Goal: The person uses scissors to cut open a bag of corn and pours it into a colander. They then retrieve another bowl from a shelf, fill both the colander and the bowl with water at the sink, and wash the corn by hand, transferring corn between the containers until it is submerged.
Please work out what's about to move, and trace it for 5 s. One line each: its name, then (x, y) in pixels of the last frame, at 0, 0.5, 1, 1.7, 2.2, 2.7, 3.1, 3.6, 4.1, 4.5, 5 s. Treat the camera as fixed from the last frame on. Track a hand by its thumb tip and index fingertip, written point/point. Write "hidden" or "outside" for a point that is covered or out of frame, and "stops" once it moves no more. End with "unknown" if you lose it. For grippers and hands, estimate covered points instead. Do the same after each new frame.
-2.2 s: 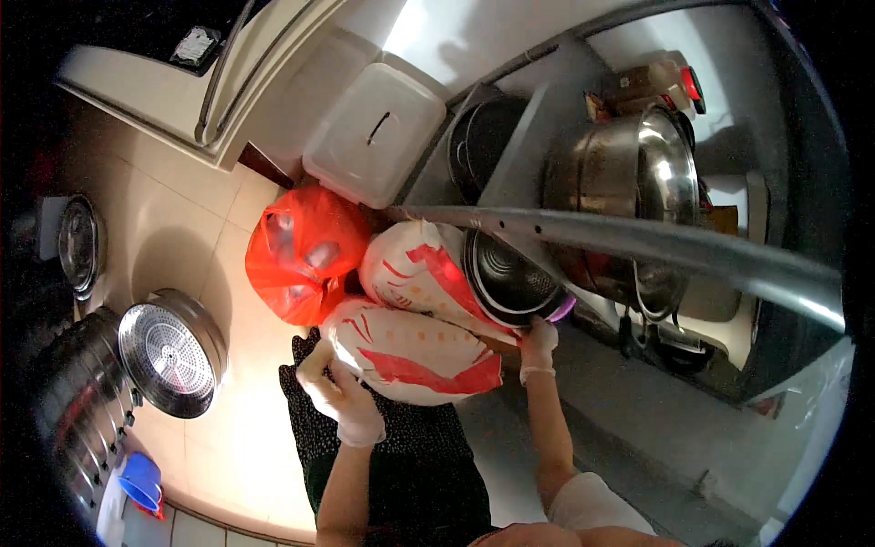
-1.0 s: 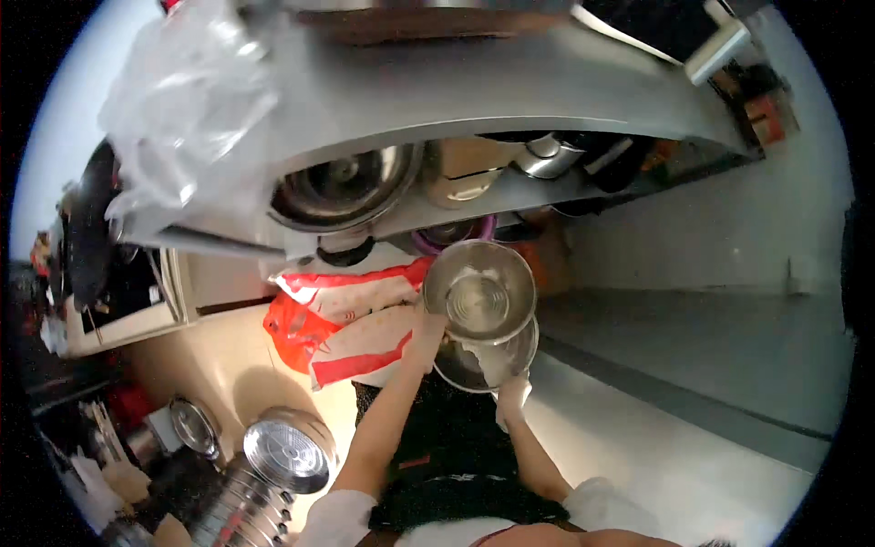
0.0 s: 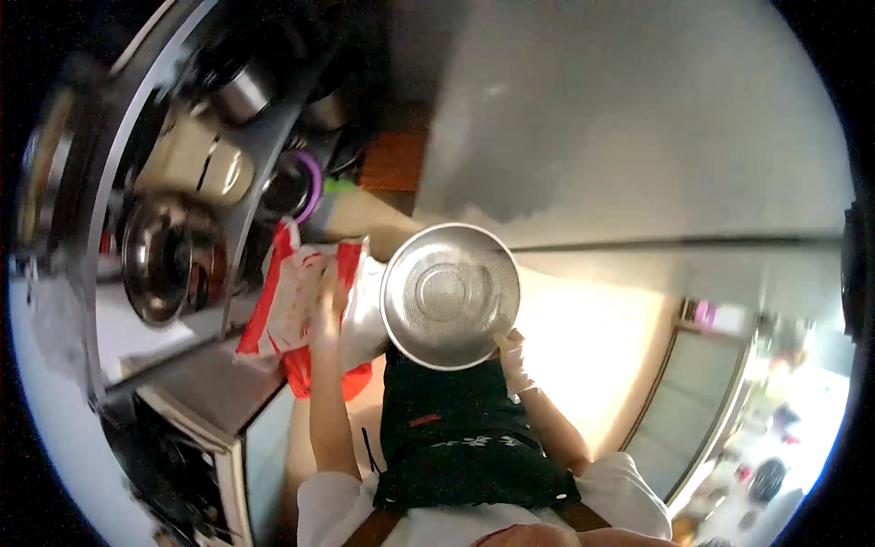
large steel colander: (450, 295) (547, 387) (628, 422) (685, 432) (728, 396) (706, 380) (719, 386) stops
steel mixing bowl: hidden hidden (713, 428) (713, 428) (713, 428) (713, 428) (713, 428) (696, 423) (711, 428) (715, 412) (720, 404)
left hand: (326, 289)/(332, 282) (419, 309)/(416, 310) (649, 392)/(639, 383) (700, 414)/(699, 410) (734, 386)/(732, 386) (712, 371)/(709, 369) (717, 397)/(716, 394) (694, 416)/(693, 411) (709, 422)/(708, 419) (713, 406)/(712, 404) (714, 396)/(711, 391)
right hand: (497, 334)/(494, 329) (561, 435)/(567, 426) (614, 460)/(616, 457) (675, 454)/(672, 454) (719, 435)/(715, 434) (713, 441)/(710, 440) (701, 446)/(700, 445) (688, 438)/(686, 437) (706, 443)/(705, 440) (710, 428)/(708, 427) (724, 408)/(723, 408)

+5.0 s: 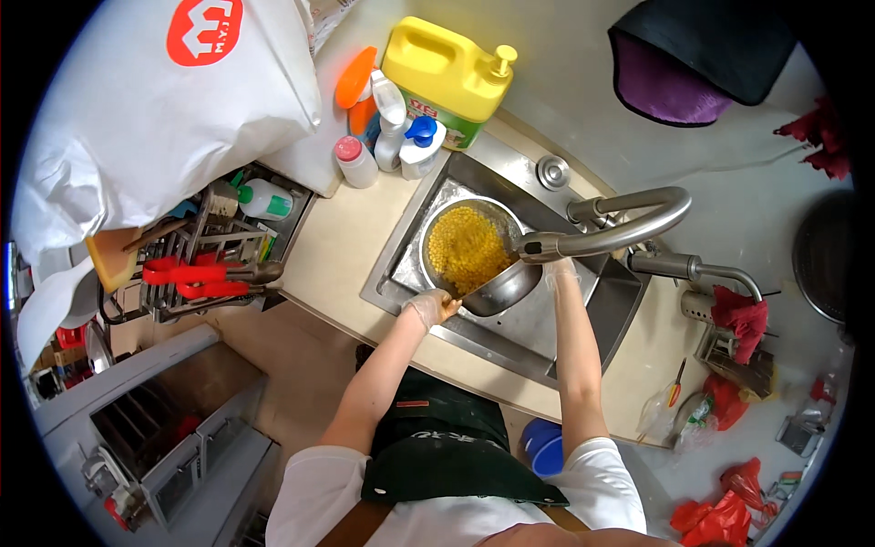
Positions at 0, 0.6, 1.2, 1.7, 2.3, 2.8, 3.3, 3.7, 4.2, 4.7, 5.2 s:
steel mixing bowl: (498, 278) (502, 280) (494, 289) (499, 290) (498, 273) (515, 274) (492, 264) (509, 279) (556, 313) stops
gooseneck faucet with pull-out spray head: (548, 248) (548, 248) (548, 248) (548, 248) (548, 248) (548, 248) (548, 248) (548, 248) (548, 248) (548, 248) (527, 239)
left hand: (458, 307)/(444, 309) (456, 302)/(460, 306) (457, 318)/(460, 321) (464, 321)/(465, 320) (455, 282)/(451, 274) (486, 297)/(480, 302) (468, 295)/(469, 300) (478, 312)/(477, 316) (517, 322)/(503, 316) (420, 315)/(421, 311) (383, 340)/(385, 331)
right hand: (533, 236)/(533, 239) (549, 252)/(546, 254) (621, 224)/(625, 200) (601, 250)/(610, 229) (517, 314)/(509, 315) (538, 307)/(528, 315) (524, 268)/(547, 248) (541, 288)/(560, 273) (566, 338)/(562, 338) (575, 296)/(587, 284) (503, 234)/(516, 206)

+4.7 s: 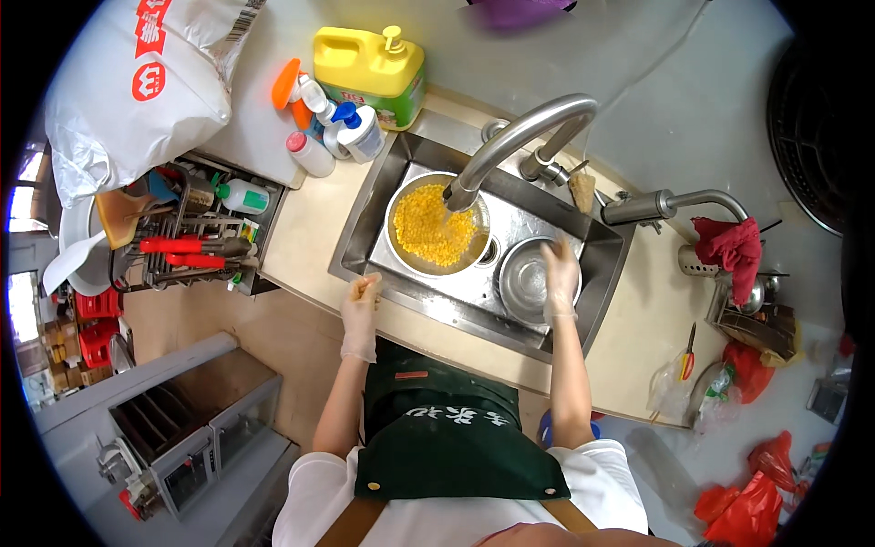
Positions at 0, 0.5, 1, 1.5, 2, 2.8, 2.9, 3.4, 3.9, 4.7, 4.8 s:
gooseneck faucet with pull-out spray head: (463, 190) (457, 185) (451, 185) (450, 189) (447, 193) (453, 181) (452, 181) (453, 188) (457, 199) (492, 209) (537, 232)
left hand: (379, 281)/(381, 278) (346, 306)/(350, 299) (340, 317)/(343, 310) (338, 307)/(341, 301) (343, 306)/(346, 300) stops
right hand: (547, 257)/(561, 244) (442, 193)/(450, 165) (438, 188)/(449, 166) (441, 188)/(452, 169) (439, 193)/(450, 173) (443, 185)/(454, 166) (443, 184)/(453, 166) (444, 190)/(454, 173) (448, 200)/(455, 185) (475, 222)/(486, 202) (497, 245)/(504, 223)

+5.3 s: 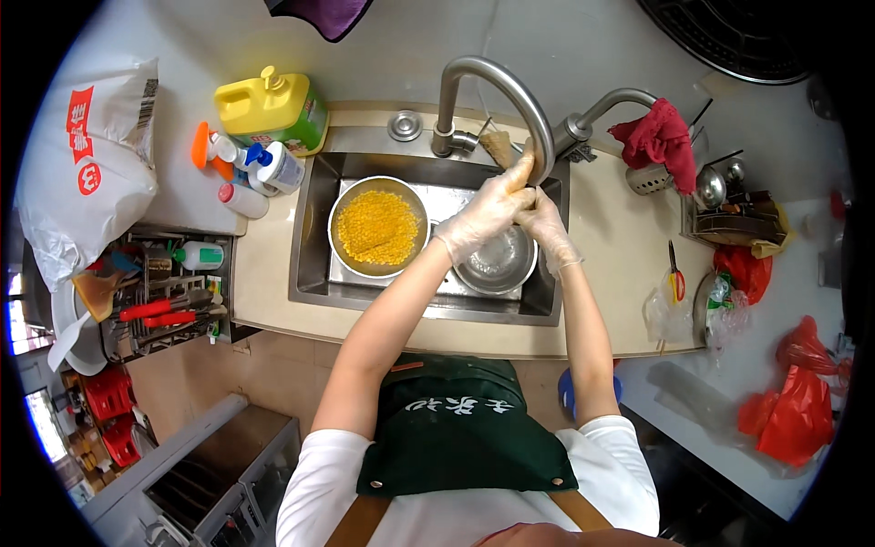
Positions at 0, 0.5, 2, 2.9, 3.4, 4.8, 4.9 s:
large steel colander: (379, 228) (379, 228) (379, 228) (379, 228) (380, 225) (434, 241) (478, 244)
steel mixing bowl: (494, 254) (494, 254) (494, 254) (493, 250) (493, 248) (489, 288) (489, 288)
handful of yellow corn kernels: hidden hidden (462, 257) (495, 257) stops
left hand: (533, 195)/(527, 155) (363, 212)/(360, 201) (448, 270)/(437, 261) (472, 267)/(472, 263) (388, 274)/(386, 276) (375, 218)/(378, 217) (440, 240)/(441, 236)
right hand: (507, 212)/(513, 192) (522, 232)/(537, 207) (473, 266)/(485, 261) (521, 260)/(522, 253) (517, 272)/(519, 263) (466, 280)/(463, 279) (500, 285)/(497, 283)

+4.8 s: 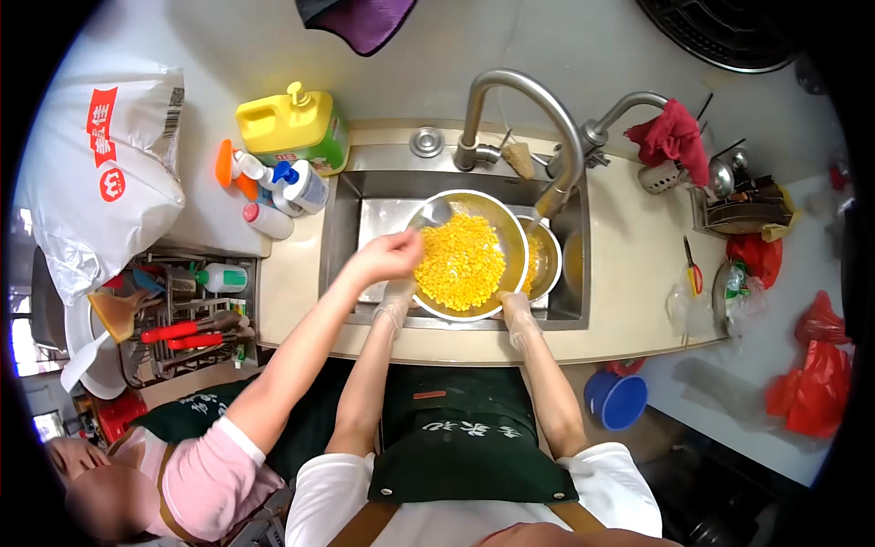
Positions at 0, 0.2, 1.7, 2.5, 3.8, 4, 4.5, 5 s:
large steel colander: (465, 256) (509, 257) (531, 226) (534, 248) (539, 245) (548, 249) (553, 245) (538, 240)
left hand: (407, 234)/(411, 233) (472, 254)/(472, 250) (414, 387)/(409, 377) (428, 385)/(422, 375) (434, 382)/(428, 373) (437, 380)/(431, 370) (439, 377)/(433, 368) (435, 383)/(429, 374)
right hand: (497, 293)/(494, 292) (530, 297)/(526, 295) (545, 268)/(544, 264) (554, 289)/(550, 283) (563, 286)/(558, 283) (571, 290)/(565, 288) (574, 289)/(570, 283) (561, 289)/(553, 284)

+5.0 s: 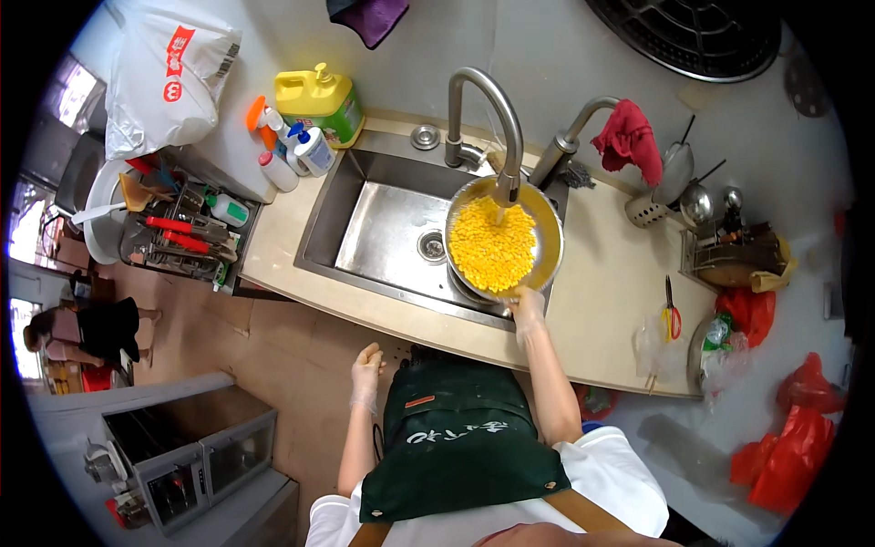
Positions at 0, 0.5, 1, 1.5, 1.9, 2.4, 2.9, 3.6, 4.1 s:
large steel colander: (503, 238) (487, 241) (501, 233) (468, 227) (471, 240) (406, 248) (394, 229) (395, 249) (411, 229)
left hand: (379, 356)/(377, 347) (375, 358)/(373, 350) (375, 354)/(375, 346) (386, 344)/(385, 336) (390, 334)/(386, 326) (378, 288)/(384, 281) (375, 279)/(376, 274) (374, 301)/(377, 298) (376, 273)/(379, 264)
right hand: (519, 290)/(513, 286) (507, 282)/(504, 279) (518, 278)/(516, 272) (501, 264)/(498, 262) (502, 282)/(500, 281) (451, 295)/(447, 299) (535, 259)/(529, 256) (491, 136)/(479, 146) (453, 265)/(449, 269)

